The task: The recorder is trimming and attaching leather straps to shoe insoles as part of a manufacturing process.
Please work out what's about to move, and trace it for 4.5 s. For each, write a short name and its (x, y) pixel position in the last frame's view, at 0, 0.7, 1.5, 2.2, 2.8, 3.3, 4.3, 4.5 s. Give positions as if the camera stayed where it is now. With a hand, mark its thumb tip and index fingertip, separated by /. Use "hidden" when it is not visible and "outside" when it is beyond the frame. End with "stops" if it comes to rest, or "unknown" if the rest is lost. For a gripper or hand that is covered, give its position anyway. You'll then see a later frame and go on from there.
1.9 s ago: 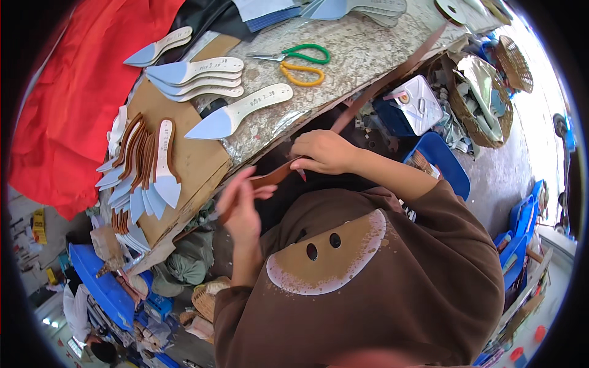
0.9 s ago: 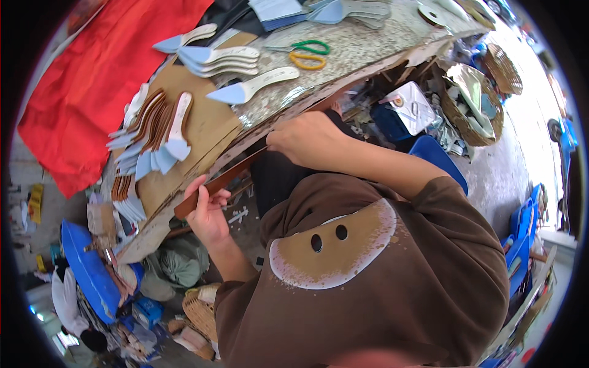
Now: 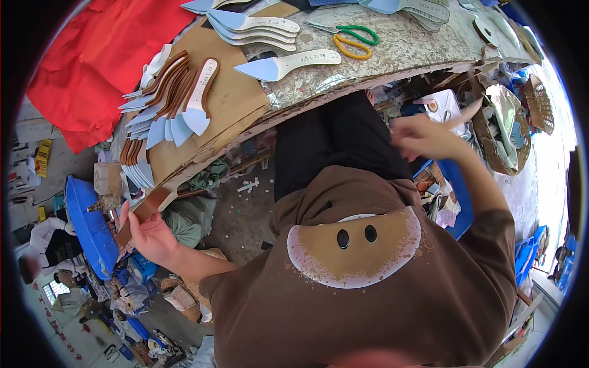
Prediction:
blue-tipped white insole: (286, 63) (286, 63) (286, 63) (288, 64) (294, 66) (292, 65) (318, 68) (307, 67)
short brown leather strap: (152, 204) (153, 233) (371, 103) (329, 79) (329, 75) (331, 89) (353, 69) (360, 74)
long brown leather strap: (460, 118) (349, 110) (391, 46) stops
left hand: (128, 219)/(125, 202) (111, 258)/(104, 244) (341, 86)/(346, 80) (273, 70)/(264, 52) (276, 70)/(275, 66) (280, 62)/(280, 63) (307, 65)/(311, 61) (329, 72)/(318, 69)
right hand: (401, 142)/(403, 142) (232, 206)/(229, 198) (411, 56)/(394, 70) (279, 55)/(274, 52) (290, 53)/(292, 50) (301, 60)/(305, 58) (338, 63)/(343, 57) (337, 64)/(349, 57)

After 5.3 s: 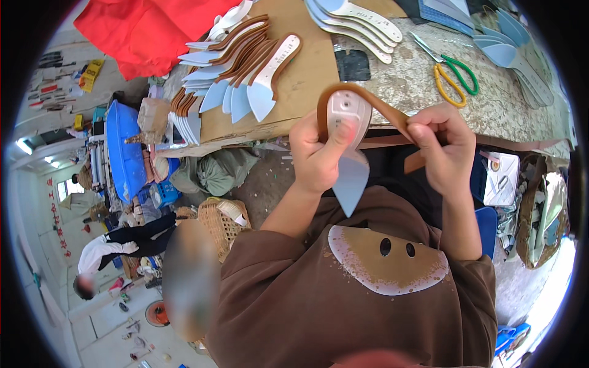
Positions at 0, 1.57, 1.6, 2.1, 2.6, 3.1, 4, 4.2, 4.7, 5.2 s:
blue-tipped white insole: (349, 143) (350, 148) (350, 152) (329, 172) (362, 155) (349, 122) (304, 129) (336, 162) (285, 181) (327, 162)
short brown leather strap: (368, 95) (326, 109) (324, 120) (296, 165) (343, 117) (330, 73) (279, 104) (351, 180) (283, 202) (304, 131)
green and yellow scissors: (447, 70) (447, 70) (447, 70) (447, 70) (447, 70) (447, 70) (444, 119) (390, 162) (373, 167) (466, 69)
left hand: (353, 124)/(356, 123) (377, 149)/(373, 132) (378, 152)/(374, 135) (368, 153)/(356, 139) (383, 148)/(382, 135) (355, 134)/(372, 131) (320, 122)/(316, 108) (344, 139)/(335, 124) (310, 175)/(298, 153) (347, 160)/(341, 151)
right hand: (413, 121)/(413, 120) (407, 123)/(412, 148) (409, 123)/(414, 148) (397, 163)/(406, 187) (388, 149)/(394, 144) (405, 134)/(395, 159) (446, 134)/(448, 109) (383, 199)/(389, 140) (372, 193)/(370, 162) (375, 161)/(385, 158)

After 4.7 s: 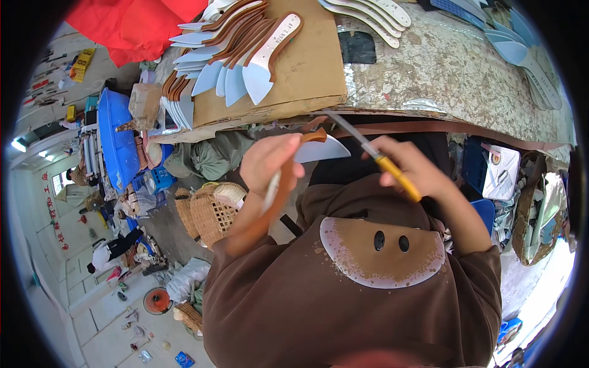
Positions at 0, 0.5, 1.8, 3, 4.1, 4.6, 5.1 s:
blue-tipped white insole: (283, 170) (329, 150) (257, 60) (263, 58) stops
short brown leather strap: (281, 193) (304, 117) (271, 57) stops
green and yellow scissors: (375, 155) (478, 63) stops
blue-tipped white insole: (379, 6) (379, 6) outside (379, 40) (397, 119) (415, 127) (359, 85)
blue-tipped white insole: (370, 12) (370, 12) (345, 1) (378, 53) (408, 115) (420, 145) (502, 55)
pair of stacked blue-tipped insoles: (363, 19) (363, 19) (345, 14) (480, 55) (377, 13) stops
left hand: (310, 163)/(297, 140) (349, 147)/(343, 137) (296, 43)/(270, 20) (361, 14)/(374, 19) (400, 119)/(386, 93) (427, 138)/(419, 108) (339, 71)/(329, 54)
right hand: (375, 183)/(372, 149) (379, 149)/(389, 146) (364, 6)/outside (483, 56)/(476, 72) (400, 110)/(417, 87) (479, 103)/(446, 127) unknown

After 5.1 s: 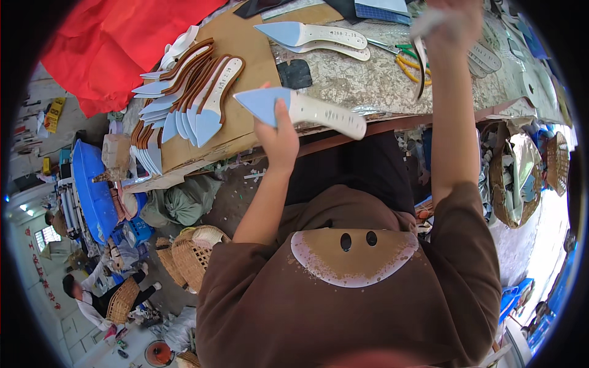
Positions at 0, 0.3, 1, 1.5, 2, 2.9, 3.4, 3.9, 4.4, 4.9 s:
long brown leather strap: (405, 123) (405, 123) (374, 139) (401, 142) (410, 149) (403, 143) (392, 144) (410, 133) (389, 142) (384, 108)
green and yellow scissors: (405, 57) (405, 57) (405, 57) (405, 57) (411, 59) (353, 163) (418, 78) (416, 62) stops
blue-tipped white insole: (299, 108) (299, 80) (298, 81) (298, 81) (298, 81) (298, 81) (298, 81) (302, 84) (330, 83) (334, 86)
blue-tipped white insole: (423, 41) (340, 32) (333, 29) stops
left hand: (279, 99)/(269, 85) (268, 91)/(242, 82) (291, 166)/(285, 162) (263, 134)/(267, 127) (316, 131)/(315, 117) (311, 149)/(310, 147) (306, 171)/(299, 159) (280, 81)/(277, 80) (304, 83)/(300, 67) (308, 81)/(303, 65)
right hand: outside outside (306, 151)/(314, 149) (350, 143)/(354, 132) (426, 68)/(423, 51) (351, 189)/(350, 160) (420, 95)/(421, 73) (332, 150)/(327, 151) (319, 67)/(315, 59) (318, 75)/(317, 70)

